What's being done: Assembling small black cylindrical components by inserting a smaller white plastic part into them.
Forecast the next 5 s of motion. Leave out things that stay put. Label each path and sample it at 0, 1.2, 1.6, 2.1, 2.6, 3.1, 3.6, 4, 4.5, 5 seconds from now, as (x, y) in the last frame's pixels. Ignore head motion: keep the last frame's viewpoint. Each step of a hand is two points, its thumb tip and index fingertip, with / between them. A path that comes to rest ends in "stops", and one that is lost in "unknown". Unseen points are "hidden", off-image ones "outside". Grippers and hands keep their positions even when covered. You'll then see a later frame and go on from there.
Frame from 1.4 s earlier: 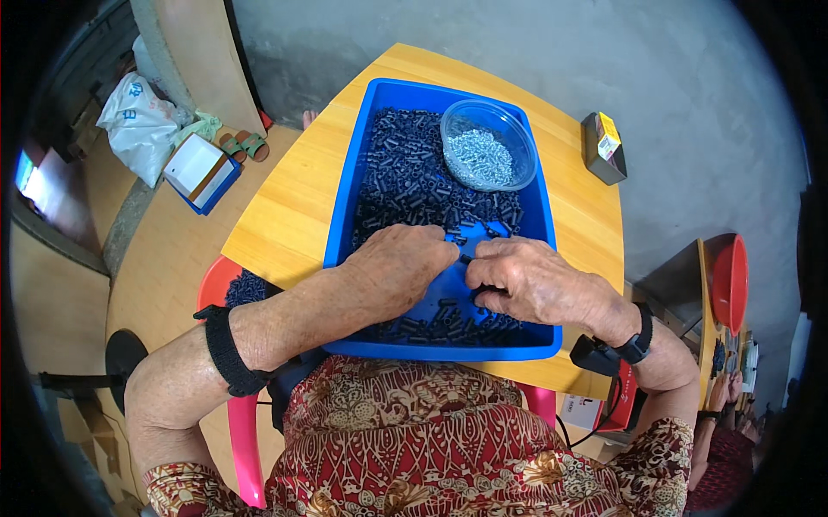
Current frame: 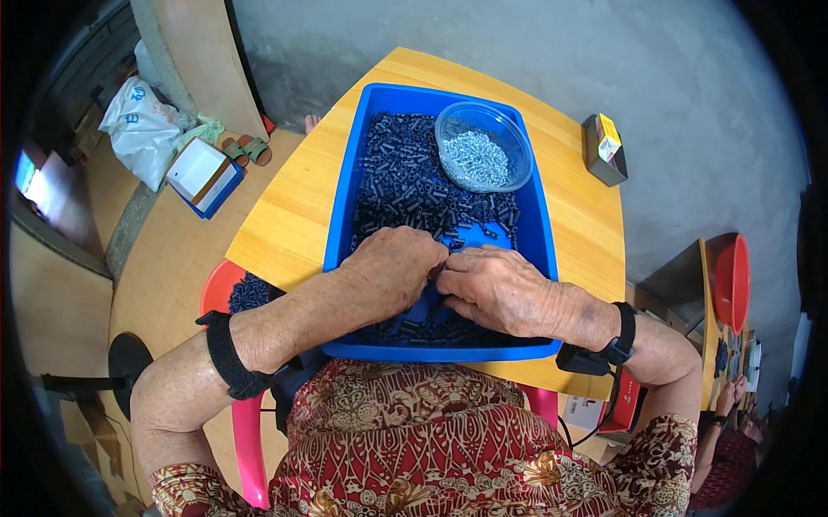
black cylindrical plastic housing: hidden hidden hidden hidden hidden (441, 263) (445, 274) (444, 267) (444, 258) (421, 242)
left hand: (421, 279)/(424, 270) (419, 294)/(428, 285) (415, 289)/(421, 276) (399, 274)/(402, 257) (436, 273)/(433, 265) (439, 272)/(441, 269) (439, 269)/(448, 275) (445, 260)/(455, 268) (441, 265)/(449, 256) (418, 255)/(417, 245)
right hand: (458, 305)/(446, 290) (483, 283)/(484, 273) (492, 261)/(494, 249) (484, 265)/(486, 254) (483, 266)/(484, 255) (458, 277)/(460, 260) (445, 289)/(448, 267) (448, 283)/(453, 262) (455, 273)/(452, 256) (470, 266)/(472, 254)

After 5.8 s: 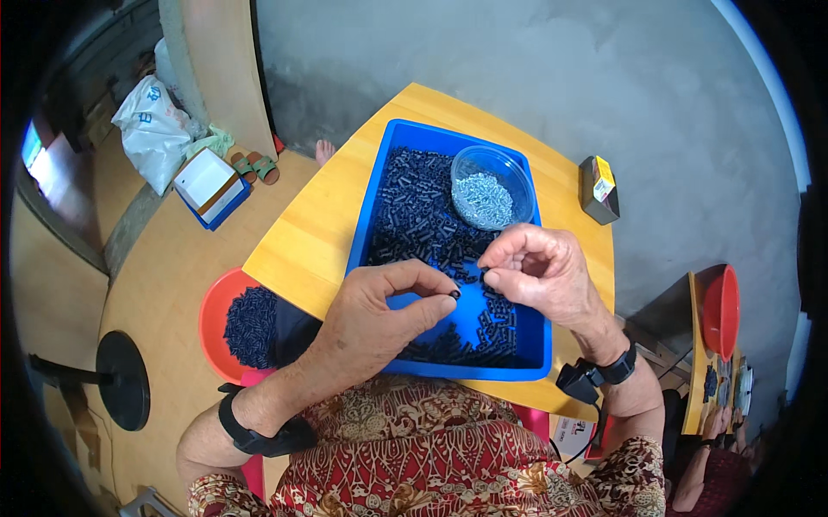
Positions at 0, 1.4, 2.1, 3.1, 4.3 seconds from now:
right hand: (486, 280)/(484, 268) (486, 206)/(482, 200) (487, 209)/(484, 205) (504, 212)/(503, 199) (514, 193)/(511, 189)

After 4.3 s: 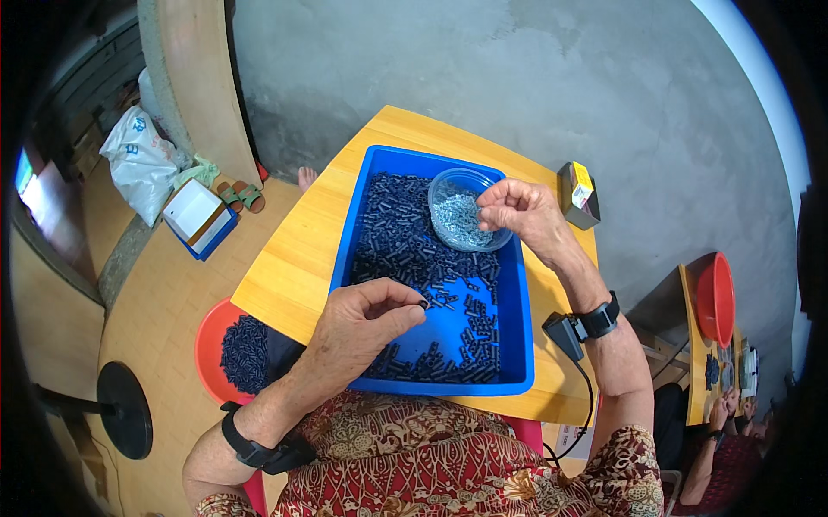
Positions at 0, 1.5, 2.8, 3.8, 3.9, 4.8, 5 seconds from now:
black cylindrical plastic housing: (423, 305) (426, 296) (407, 276) (363, 256) (363, 256) (363, 261) (381, 273)
small silvery-white insert: (477, 215) (438, 297) (442, 283) hidden hidden (400, 289) (422, 282)
left hand: (420, 314)/(421, 309) (420, 310)/(426, 291) (407, 290)/(409, 280) (357, 267)/(363, 253) (358, 267)/(364, 253) (362, 269)/(366, 260) (379, 283)/(381, 276)
right hand: (484, 210)/(481, 205) (450, 304)/(445, 292) (456, 289)/(452, 283) (370, 342)/(362, 338) (370, 343)/(362, 339) (407, 287)/(406, 285) (428, 277)/(422, 270)

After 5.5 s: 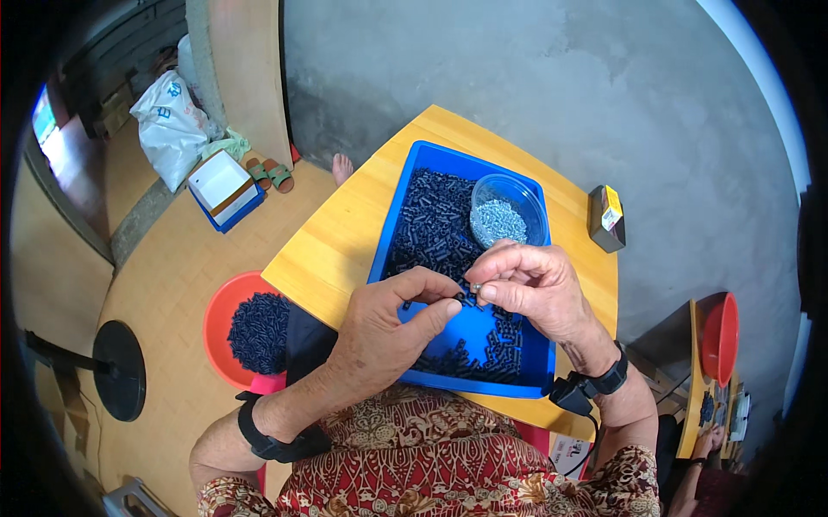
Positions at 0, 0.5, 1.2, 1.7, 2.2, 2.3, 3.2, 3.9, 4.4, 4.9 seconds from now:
black cylindrical plastic housing: (459, 297) (459, 297) (466, 300) (464, 297) (464, 297) (463, 297) (463, 297) (433, 274) (413, 258) (421, 268)
left hand: (458, 310)/(454, 297) (456, 308)/(454, 297) (463, 309)/(463, 301) (460, 306)/(461, 295) (458, 305)/(465, 299) (457, 307)/(464, 299) (460, 302)/(466, 298) (451, 286)/(457, 279) (409, 272)/(411, 256) (417, 279)/(419, 268)
right hand: (483, 294)/(472, 277) (473, 306)/(467, 293) (480, 296)/(475, 288) (468, 313)/(473, 293) (462, 315)/(469, 298) (462, 315)/(469, 298) (467, 312)/(474, 292) (463, 305)/(457, 274) (485, 292)/(479, 282) (467, 307)/(462, 298)

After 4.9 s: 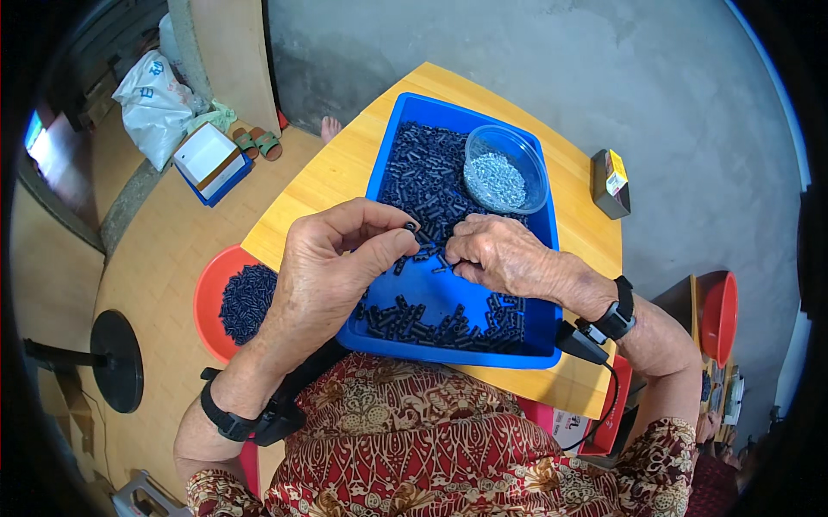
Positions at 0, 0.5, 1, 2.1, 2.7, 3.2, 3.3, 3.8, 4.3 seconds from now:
black cylindrical plastic housing: (410, 227) (418, 230) hidden (447, 226) (462, 242) (475, 254) (476, 254) (485, 256) (483, 260)
black cylindrical plastic cap: hidden hidden hidden (459, 243) (478, 245) (485, 247) (487, 247) (495, 249) (491, 254)
left hand: (406, 239)/(408, 227) (413, 242)/(420, 231) (437, 233)/(442, 226) (450, 243)/(449, 225) (452, 255)/(459, 240) (470, 265)/(471, 252) (473, 265)/(475, 253) (479, 268)/(482, 258) (477, 273)/(477, 260)
right hand: (463, 271)/(458, 262) (460, 260)/(462, 253) (451, 259)/(447, 242) (467, 255)/(464, 243) (493, 246)/(484, 233) (497, 248)/(490, 238) (498, 248)/(491, 239) (507, 250)/(501, 241) (504, 262)/(502, 250)

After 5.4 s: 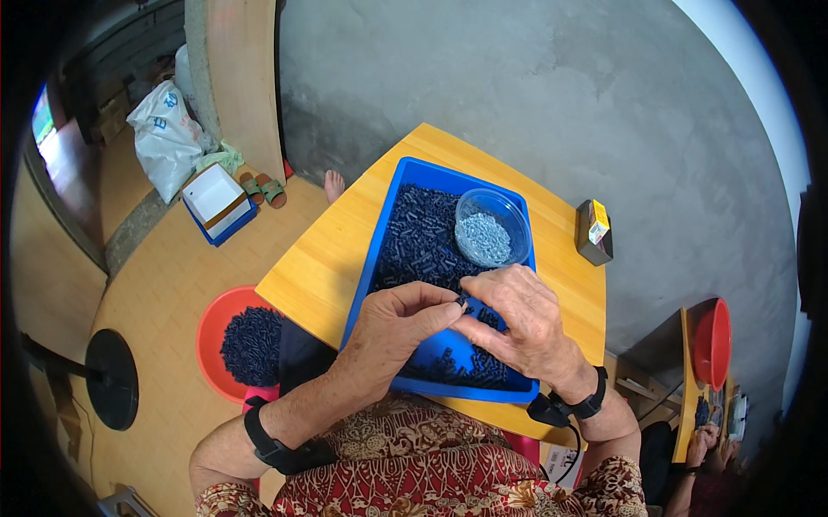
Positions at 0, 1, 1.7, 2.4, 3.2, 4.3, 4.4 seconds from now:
left hand: (455, 306)/(460, 303) (461, 325)/(465, 329) (463, 315)/(466, 314) (226, 276)/(229, 267) (249, 277)/(251, 269) (266, 457)/(249, 417) (262, 460)/(247, 417)
right hand: (458, 320)/(471, 286) (460, 330)/(483, 330) (460, 320)/(474, 305) (480, 315)/(485, 303) (527, 274)/(527, 265) (512, 496)/(507, 470) (508, 498)/(502, 473)

